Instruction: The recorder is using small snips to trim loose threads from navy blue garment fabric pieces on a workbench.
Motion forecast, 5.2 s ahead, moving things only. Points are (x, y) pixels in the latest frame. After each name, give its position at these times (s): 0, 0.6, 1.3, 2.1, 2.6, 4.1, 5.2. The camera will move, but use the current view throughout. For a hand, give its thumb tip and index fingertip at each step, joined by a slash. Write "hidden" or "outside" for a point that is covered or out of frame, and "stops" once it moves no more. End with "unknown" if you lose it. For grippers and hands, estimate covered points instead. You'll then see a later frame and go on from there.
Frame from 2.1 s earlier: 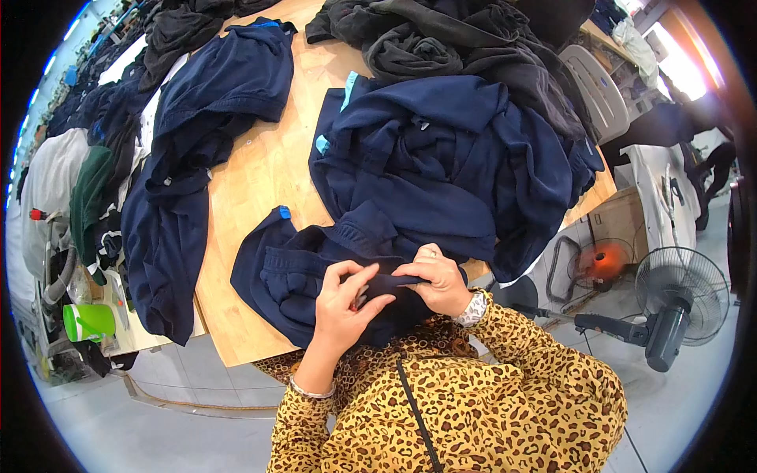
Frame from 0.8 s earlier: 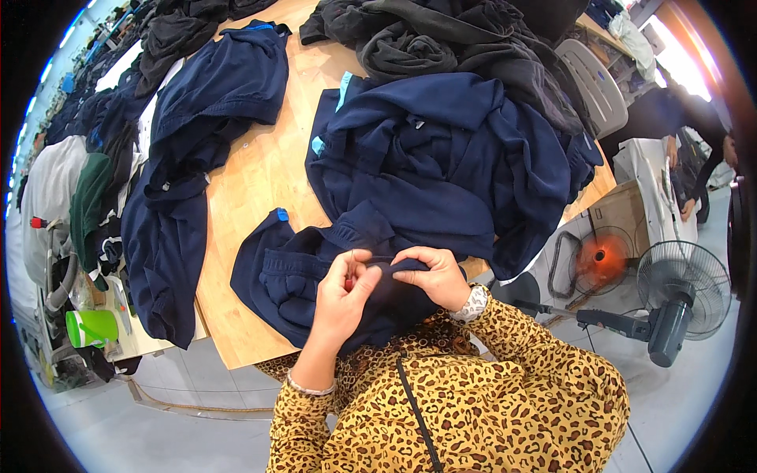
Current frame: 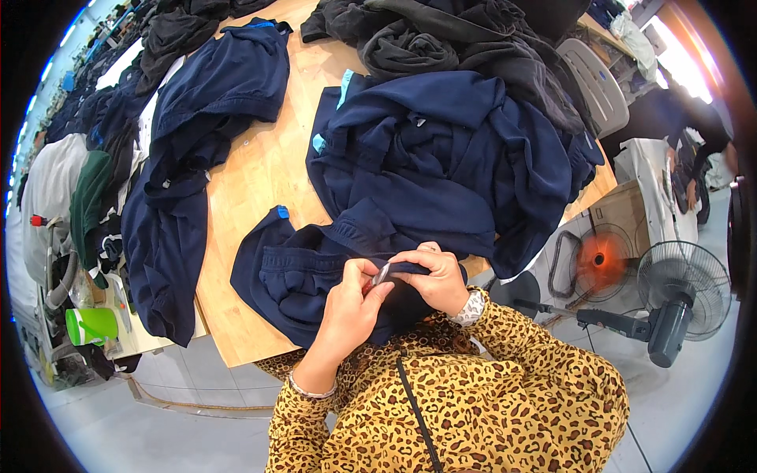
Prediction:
small red-handled thread snips: (377, 278) (360, 277) (345, 273) (356, 269) (358, 271) (356, 308) (361, 279)
left hand: (387, 284)/(371, 270) (383, 280)/(366, 259) (369, 273)/(368, 276) (377, 263)/(379, 262) (383, 267)/(382, 266) (365, 284)/(363, 286) (389, 272)/(386, 271)
right hand: (396, 276)/(394, 262) (395, 273)/(392, 260) (405, 280)/(393, 264) (393, 278)/(380, 272) (398, 272)/(389, 274) (426, 260)/(421, 253) (418, 262)/(423, 266)

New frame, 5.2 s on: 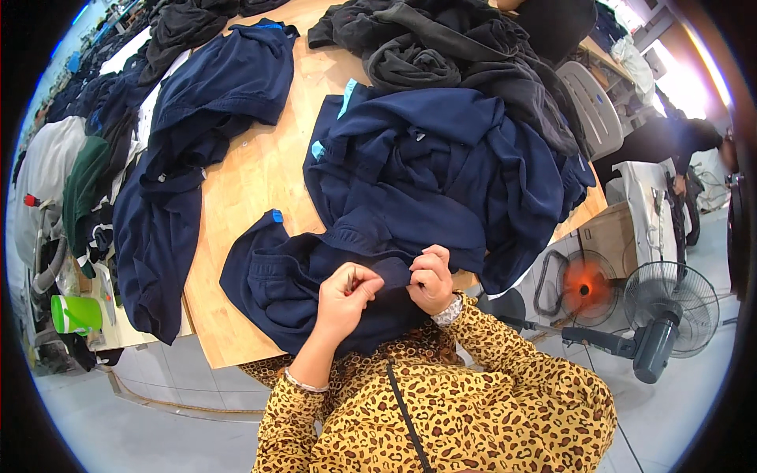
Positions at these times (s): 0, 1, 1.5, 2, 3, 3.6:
small red-handled thread snips: (352, 287) (342, 272) (414, 300) (363, 277) hidden (366, 289)
left hand: (381, 282)/(377, 281) (365, 262)/(370, 265) (407, 298)/(417, 289) (383, 286)/(380, 268) (342, 309)/(356, 283) (349, 309)/(356, 280)
right hand: (408, 273)/(414, 277) (410, 270)/(414, 275) (384, 298)/(388, 268) (401, 278)/(400, 273) (384, 307)/(379, 302) (388, 294)/(380, 292)

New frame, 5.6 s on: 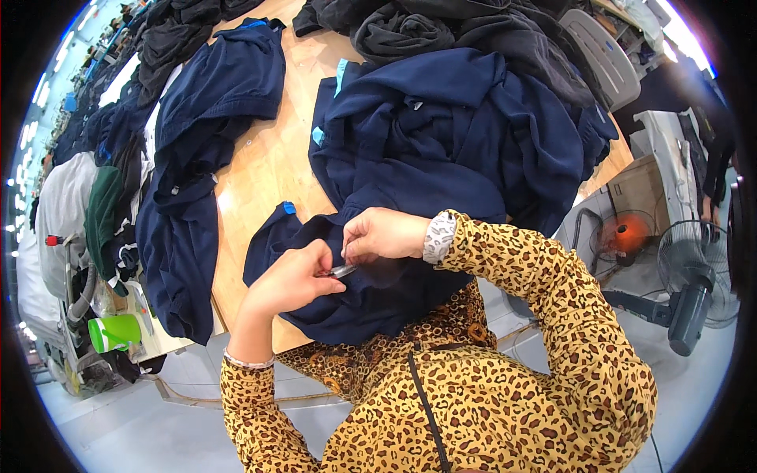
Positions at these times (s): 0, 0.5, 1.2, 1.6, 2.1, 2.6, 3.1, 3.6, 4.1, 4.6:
navy blue sweatpants: (343, 284) (342, 274) (345, 279) (348, 270) (339, 273) (324, 270) (338, 274) (340, 285) (338, 288) (342, 264)
small red-handled thread snips: (338, 272) (350, 284) (338, 277) (345, 265) (342, 276) (345, 271) (328, 271) (342, 277) (329, 280) (352, 252)
left hand: (343, 289)/(325, 271) (355, 300)/(336, 281) (341, 297)/(324, 269) (382, 283)/(363, 235) (377, 287)/(356, 243) (381, 281)/(356, 242) (355, 286)/(337, 253) (347, 292)/(329, 265) (334, 301)/(322, 274) (358, 262)/(352, 248)
right hand: (345, 254)/(348, 259) (344, 248)/(346, 255) (346, 241)/(349, 248) (414, 234)/(415, 243) (435, 294)/(428, 292) (386, 262)/(383, 260) (371, 245)/(370, 245) (355, 256)/(357, 255) (365, 261)/(367, 258) (391, 296)/(378, 313)

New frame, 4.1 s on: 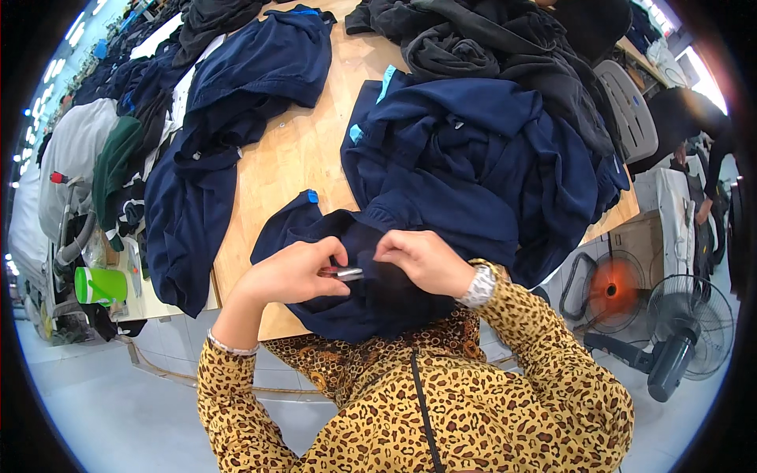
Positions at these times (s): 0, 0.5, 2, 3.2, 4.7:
navy blue sweatpants: (352, 284) (357, 261) (343, 267) stops
small red-handled thread snips: (344, 274) (369, 252) hidden (384, 234) hidden
left hand: (345, 296)/(338, 267) (373, 263)/(370, 247) (405, 242)/(403, 243) (395, 249)/(379, 228) (412, 237)/(408, 229)
right hand: (384, 262)/(386, 259) (400, 301)/(383, 315) (412, 243)/(408, 232) (437, 229)/(432, 221) (435, 246)/(439, 209)

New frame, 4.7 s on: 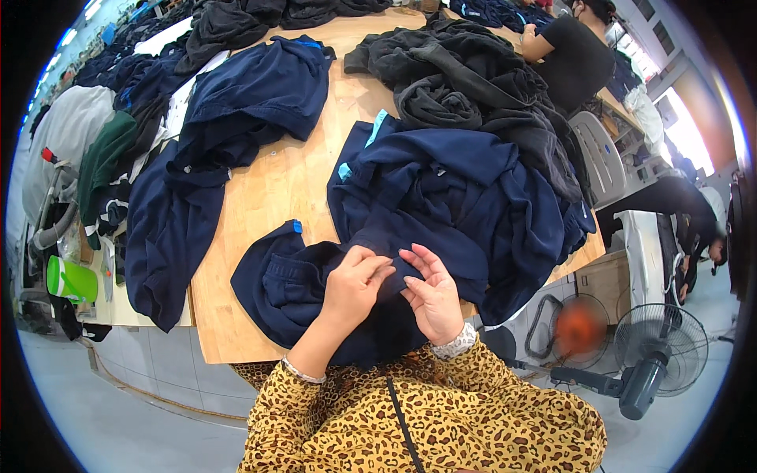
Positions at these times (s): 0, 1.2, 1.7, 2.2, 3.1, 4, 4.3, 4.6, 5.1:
small red-handled thread snips: hidden (350, 268) (354, 276) (358, 284) (345, 294) (350, 298) (352, 300) (353, 301) (363, 297)
left hand: (389, 269)/(386, 261) (376, 274)/(378, 268) (377, 271)/(375, 272) (388, 290)/(381, 265) (379, 295)/(377, 277) (381, 296)/(377, 279) (380, 296)/(376, 285) (379, 300)/(375, 276) (373, 310)/(359, 286)
right hand: (410, 278)/(416, 245) (398, 284)/(400, 252) (393, 288)/(397, 255) (399, 279)/(396, 256) (384, 296)/(376, 281) (388, 284)/(388, 274) (387, 292)/(379, 280) (388, 291)/(382, 281) (385, 298)/(378, 279)

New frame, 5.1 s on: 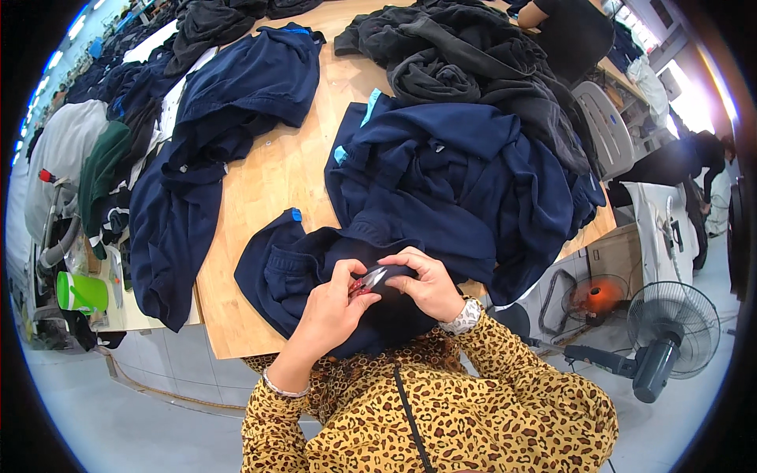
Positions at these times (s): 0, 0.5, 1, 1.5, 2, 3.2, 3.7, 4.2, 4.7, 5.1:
small red-handled thread snips: (365, 283) (370, 283) (371, 282) (373, 279) (356, 265) (395, 274) (366, 270) (374, 283) (366, 270) (392, 279)
left hand: (377, 296)/(361, 272) (376, 295)/(362, 271) (378, 296)/(362, 269) (379, 293)/(365, 268) (382, 281)/(372, 262) (385, 274)/(385, 269) (376, 280)/(368, 259) (381, 296)/(367, 272) (376, 285)/(362, 263) (385, 281)/(385, 272)
right hand: (389, 283)/(381, 264) (389, 284)/(381, 265) (392, 277)/(385, 264) (393, 278)/(387, 263) (399, 269)/(391, 258) (392, 283)/(393, 270) stops

